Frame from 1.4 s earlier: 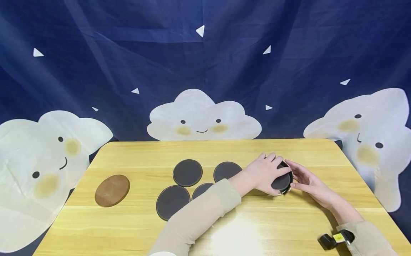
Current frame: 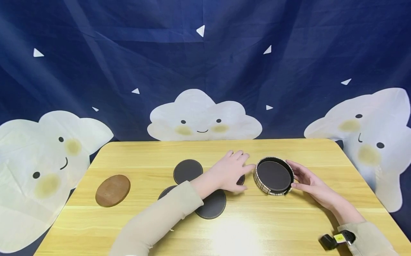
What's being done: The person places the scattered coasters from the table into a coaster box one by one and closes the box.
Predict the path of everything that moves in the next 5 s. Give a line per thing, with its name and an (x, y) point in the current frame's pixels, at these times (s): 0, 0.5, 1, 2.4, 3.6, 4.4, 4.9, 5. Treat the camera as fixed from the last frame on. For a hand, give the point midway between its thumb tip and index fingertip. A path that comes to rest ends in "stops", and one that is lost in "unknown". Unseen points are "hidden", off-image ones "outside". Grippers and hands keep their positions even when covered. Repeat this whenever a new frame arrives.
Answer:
black round coaster: (231, 176) (231, 176) (231, 176) (231, 171) (258, 167) (272, 172) (277, 175) (277, 175)
left hand: (251, 178) (242, 183) (239, 182) (240, 176) (267, 173) (281, 179) (286, 182) (287, 183)

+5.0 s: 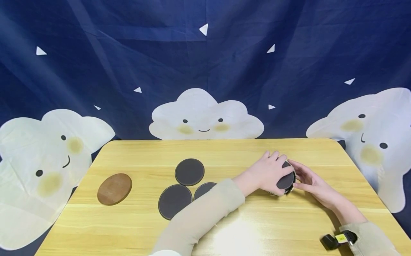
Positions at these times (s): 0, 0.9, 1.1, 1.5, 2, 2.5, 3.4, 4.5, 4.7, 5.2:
left hand: (289, 182) (289, 182) (289, 182) (288, 182) (279, 182) (261, 184) (234, 202) (224, 208) stops

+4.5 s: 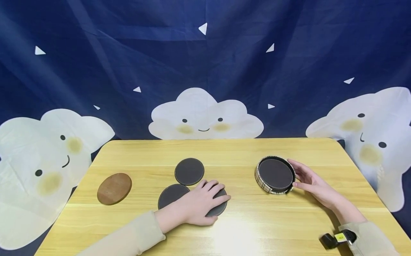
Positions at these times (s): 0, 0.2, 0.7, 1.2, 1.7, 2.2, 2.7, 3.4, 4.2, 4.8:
black round coaster: (211, 200) (211, 199) (211, 200) (213, 199) (219, 196) (228, 188) (240, 177) (258, 170) (275, 172) (279, 173)
left hand: (223, 208) (222, 207) (222, 208) (224, 208) (230, 205) (239, 195) (251, 185) (268, 178) (287, 179) (290, 180)

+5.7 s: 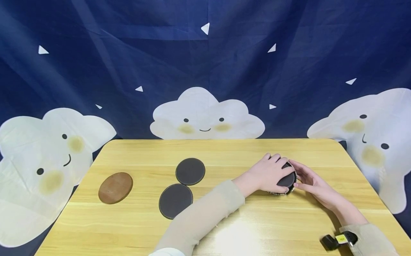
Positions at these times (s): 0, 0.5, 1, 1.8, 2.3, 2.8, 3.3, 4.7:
black round coaster: (191, 171) (191, 171) (191, 171) (191, 171) (191, 171) (191, 171) (191, 171) (198, 164)
left hand: (291, 180) (283, 178) (268, 175) (233, 171) (215, 169) (204, 172) (202, 174) (208, 168)

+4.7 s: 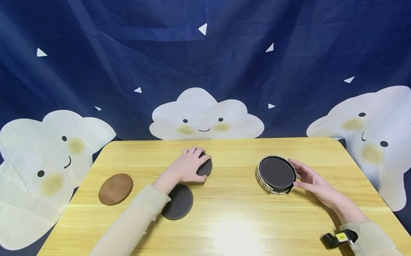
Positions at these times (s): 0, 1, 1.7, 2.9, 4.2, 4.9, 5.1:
black round coaster: (198, 164) (221, 161) (239, 164) (271, 168) (279, 173) stops
left hand: (208, 168) (230, 166) (248, 170) (281, 174) (291, 180) stops

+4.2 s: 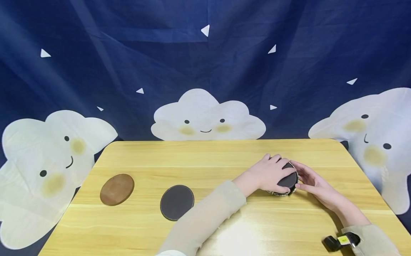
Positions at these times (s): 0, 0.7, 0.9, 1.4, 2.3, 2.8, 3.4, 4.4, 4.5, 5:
left hand: (293, 182) (293, 181) (293, 180) (281, 181) (234, 187) (211, 198) (190, 207) stops

